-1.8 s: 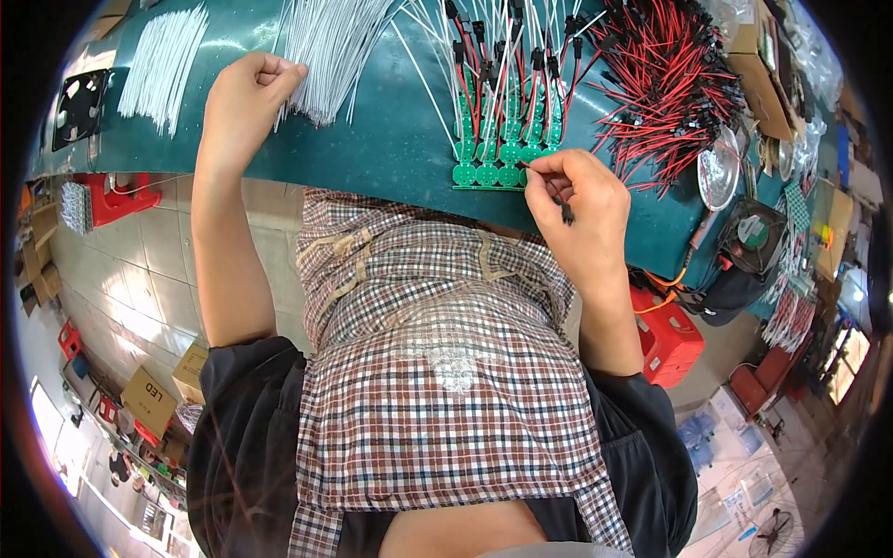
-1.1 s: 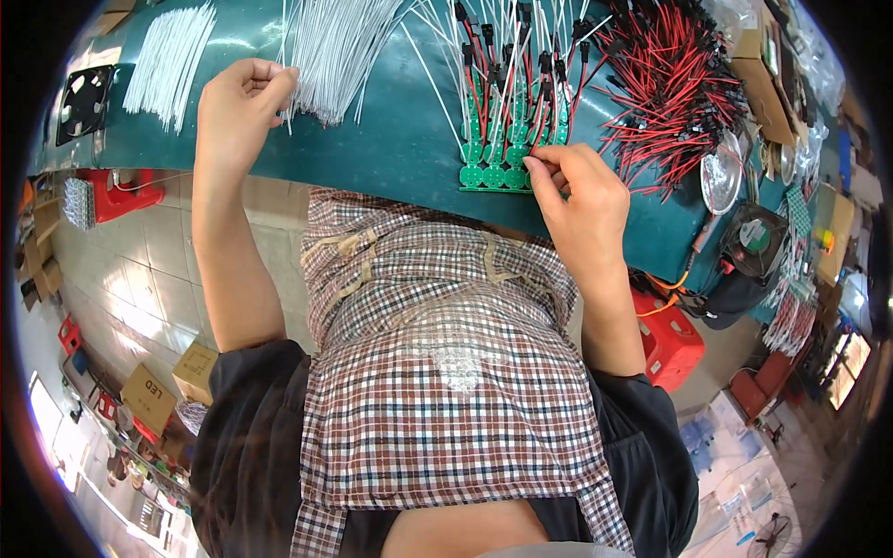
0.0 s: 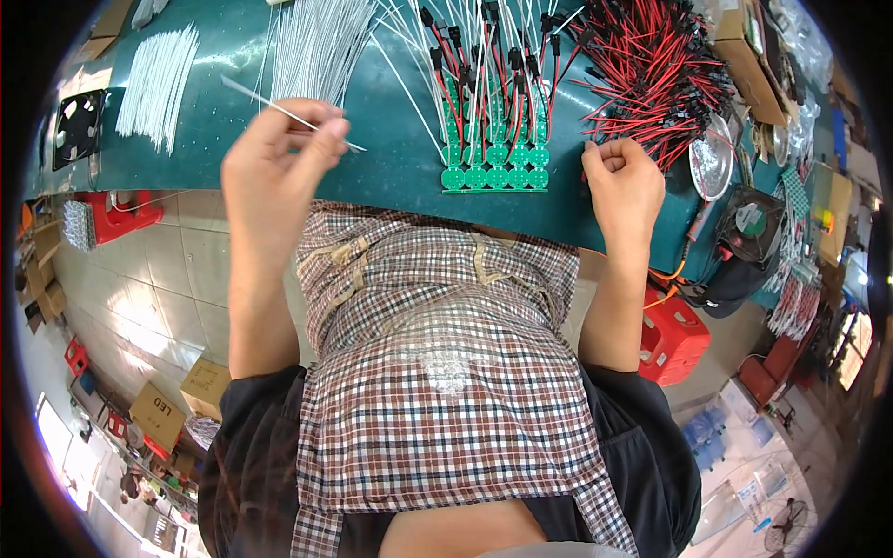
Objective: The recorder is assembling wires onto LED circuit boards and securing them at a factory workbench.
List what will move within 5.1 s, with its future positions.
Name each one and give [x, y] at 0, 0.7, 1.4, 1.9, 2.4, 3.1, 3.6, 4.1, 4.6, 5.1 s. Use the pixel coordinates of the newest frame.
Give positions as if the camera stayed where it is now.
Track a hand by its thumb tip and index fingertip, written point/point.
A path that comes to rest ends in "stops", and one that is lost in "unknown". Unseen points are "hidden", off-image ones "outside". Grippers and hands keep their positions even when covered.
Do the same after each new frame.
red and black connector wire: hidden [622, 136] [617, 132] [617, 133] [615, 134] [629, 145] [610, 184] [573, 182] stops
pair of white wires: [293, 114] [422, 188] [434, 194] [448, 204] [443, 203] [462, 158] [475, 115] [467, 122] stops
left hand: [339, 123]/[331, 114] [465, 176]/[465, 161] [467, 169]/[468, 161] [469, 172]/[476, 165] [469, 171]/[475, 165] [485, 176]/[469, 172] [485, 162]/[469, 156] [456, 147]/[437, 143] [208, 82]/[197, 89] [173, 96]/[161, 104]
right hand: [588, 146]/[600, 160] [621, 160]/[622, 137] [599, 156]/[603, 149] [599, 157]/[603, 149] [598, 157]/[601, 150] [604, 158]/[607, 151] [566, 171]/[570, 164] [536, 173]/[538, 166] unknown

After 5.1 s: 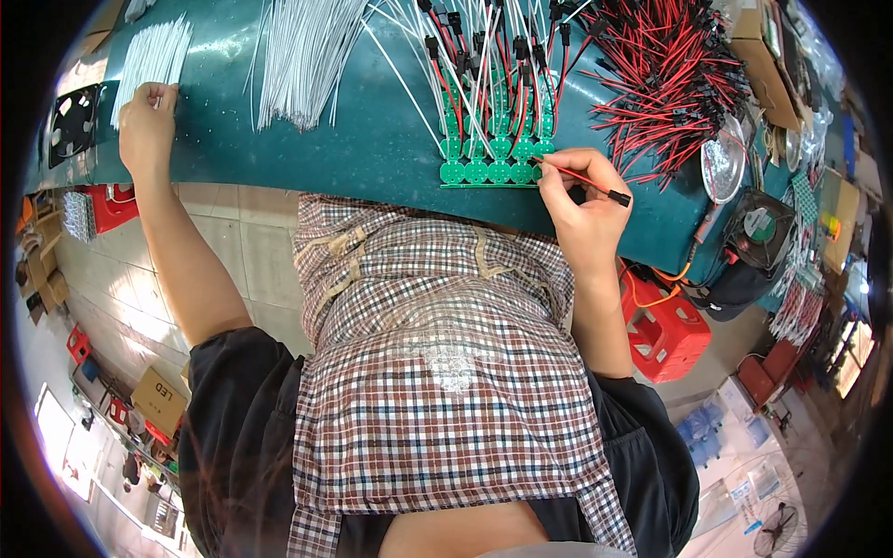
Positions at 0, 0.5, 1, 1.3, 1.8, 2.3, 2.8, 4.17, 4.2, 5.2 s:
red and black connector wire: [582, 180] [569, 184] [571, 166] [552, 139] [538, 115] [533, 109] stops
red and black connector wire: hidden hidden hidden hidden hidden hidden [624, 137] [637, 157] [637, 157] [602, 165]
pair of white wires: [160, 81] [273, 67] [260, 60] [258, 91] [370, 148] [456, 178] [452, 177] [515, 96] [516, 96] [517, 106]
left hand: [171, 84]/[159, 93] [279, 66]/[268, 67] [264, 69]/[254, 76] [279, 90]/[277, 81] [429, 162]/[429, 149] [493, 168]/[498, 156] [493, 168]/[495, 156] [509, 154]/[499, 151] [509, 155]/[499, 152] [191, 70]/[179, 77]
right hand: [546, 168]/[549, 162] [547, 168]/[550, 160] [539, 166]/[540, 155] [533, 157]/[539, 146] [536, 151]/[543, 145] [583, 146]/[593, 147] [614, 155]/[622, 161] [603, 163]/[608, 161] [602, 164]/[608, 163] [559, 157]/[563, 156]

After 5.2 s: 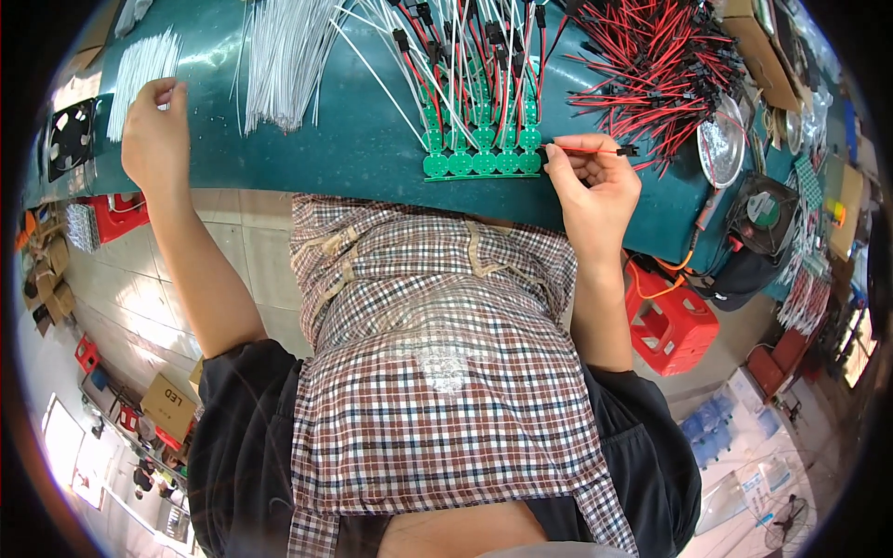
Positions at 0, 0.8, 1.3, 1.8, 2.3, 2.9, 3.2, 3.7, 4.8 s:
red and black connector wire: [592, 152] [567, 142] [549, 110] [544, 98] stops
red and black connector wire: hidden hidden hidden hidden [623, 100] [646, 121] [646, 122] [646, 128] [607, 154]
pair of white wires: hidden [235, 79] [249, 72] [303, 131] [434, 185] [471, 180] [476, 185] [478, 179] [500, 89]
left hand: [184, 79]/[172, 86] [234, 75]/[224, 76] [263, 72]/[250, 81] [335, 128]/[336, 117] [479, 163]/[484, 148] [496, 155]/[503, 145] [500, 157]/[510, 149] [502, 154]/[507, 148] [516, 145]/[503, 141]
right hand: [550, 147]/[555, 146] [550, 152]/[557, 134] [544, 145]/[556, 135] [569, 139]/[575, 133] [624, 118]/[627, 102] [637, 132]/[653, 130] [635, 135]/[645, 139] [632, 136]/[640, 141] [586, 155]/[593, 149]

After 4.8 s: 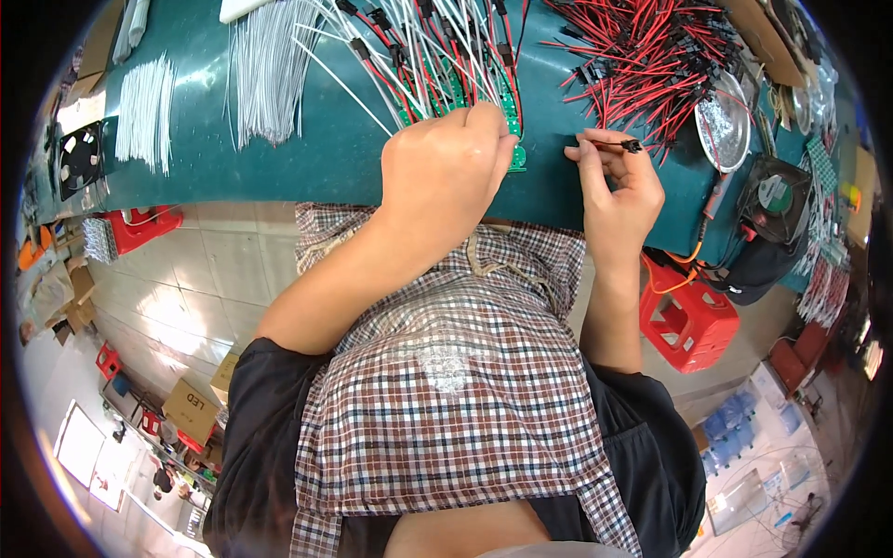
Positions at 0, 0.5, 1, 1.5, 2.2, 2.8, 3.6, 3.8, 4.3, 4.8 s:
red and black connector wire: [604, 144] [549, 193] [485, 206] [481, 205] [480, 205] [482, 208] [464, 129] [449, 131] [461, 122] [461, 122]
pair of white wires: hidden hidden [160, 107] [171, 105] [259, 93] [262, 119] [358, 190] [359, 189] [370, 190] [379, 170]
left hand: [505, 140]/[490, 138] [212, 91]/[203, 98] [171, 117]/[163, 123] [173, 112]/[165, 118] [262, 96]/[254, 105] [296, 133]/[296, 120] [412, 179]/[407, 169] [416, 180]/[410, 170] stops
right hand: [582, 146]/[588, 139] [521, 171]/[527, 160] [469, 193]/[471, 181] [466, 192]/[467, 183] [466, 194]/[467, 186] [469, 193]/[468, 185] [455, 171]/[462, 164] [454, 171]/[459, 166] [469, 169]/[474, 162] [613, 125]/[627, 135]

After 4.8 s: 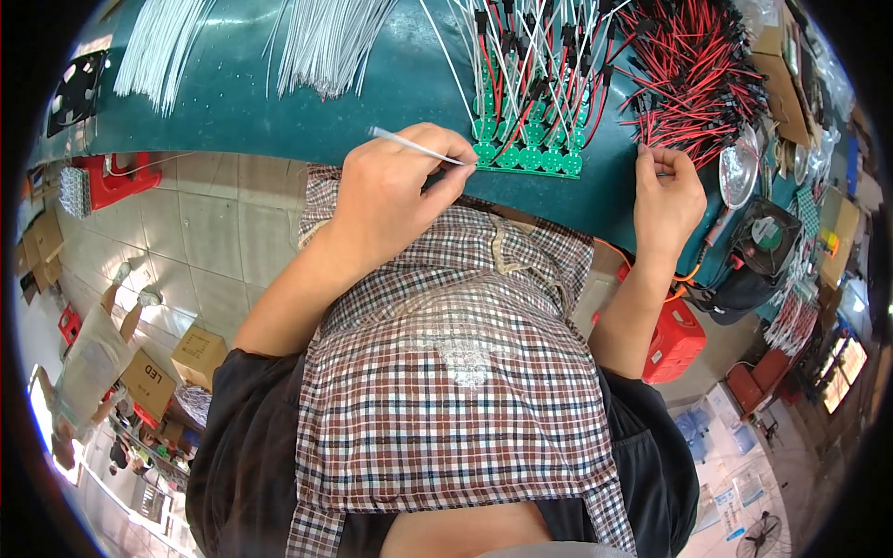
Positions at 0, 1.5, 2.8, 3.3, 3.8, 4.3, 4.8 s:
red and black connector wire: [647, 131] [547, 207] [540, 152] [535, 124] [527, 112] stops
pair of white wires: [420, 148] [445, 85] [445, 85] [445, 85] [445, 85] hidden hidden
pair of white wires: hidden [174, 48] [296, 38] [264, 45] [349, 140] [435, 190] [436, 191]
left hand: [466, 167]/[460, 161] [182, 51]/[171, 57] [307, 33]/[292, 45] [287, 43]/[282, 43] [401, 146]/[399, 129] [478, 172]/[482, 163] [476, 171]/[481, 161]
right hand: [640, 148]/[650, 159] [529, 184]/[533, 176] [517, 170]/[529, 160] [517, 164]/[532, 161] [520, 164]/[528, 157] [588, 156]/[599, 155] [641, 151]/[649, 159]

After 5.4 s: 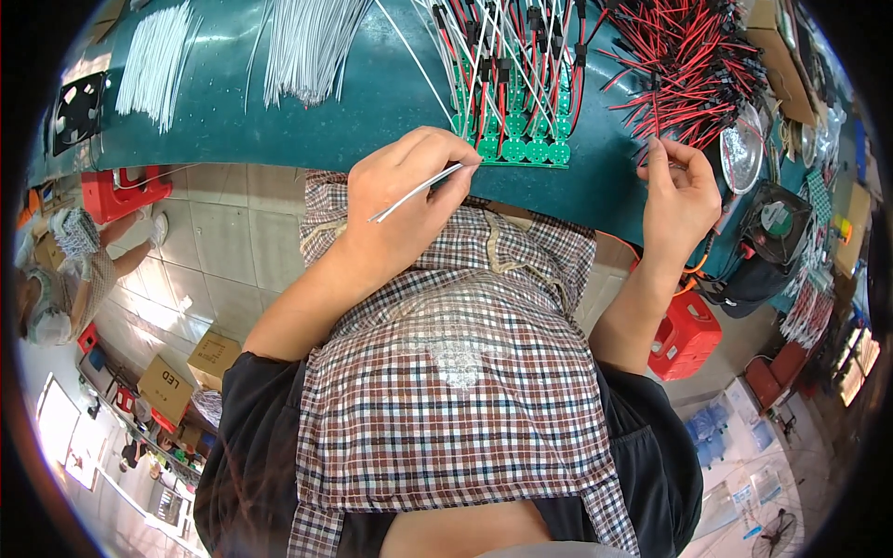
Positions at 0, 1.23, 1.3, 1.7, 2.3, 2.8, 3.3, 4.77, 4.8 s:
red and black connector wire: [656, 114] [648, 156] [639, 166] [572, 173] [574, 171] [553, 188] [548, 134] [520, 119] [520, 119]
pair of white wires: [420, 190] [500, 113] [493, 96] [477, 85] hidden hidden hidden hidden hidden
pair of white wires: hidden hidden hidden hidden hidden [172, 63] [288, 59] [276, 49] [275, 48]
left hand: [465, 169]/[467, 159] [487, 160]/[469, 159] [486, 156]/[470, 155] [481, 161]/[467, 160] [178, 63]/[164, 68] [177, 70]/[165, 75] [297, 42]/[286, 48] [293, 38]/[279, 51] [291, 37]/[277, 50]
right hand: [651, 143]/[657, 149] [618, 155]/[629, 156] [601, 159]/[613, 160] [537, 167]/[549, 167] [536, 163]/[551, 167] [533, 168]/[547, 167] [526, 158]/[534, 150] [624, 153]/[634, 151] [622, 154]/[631, 152]

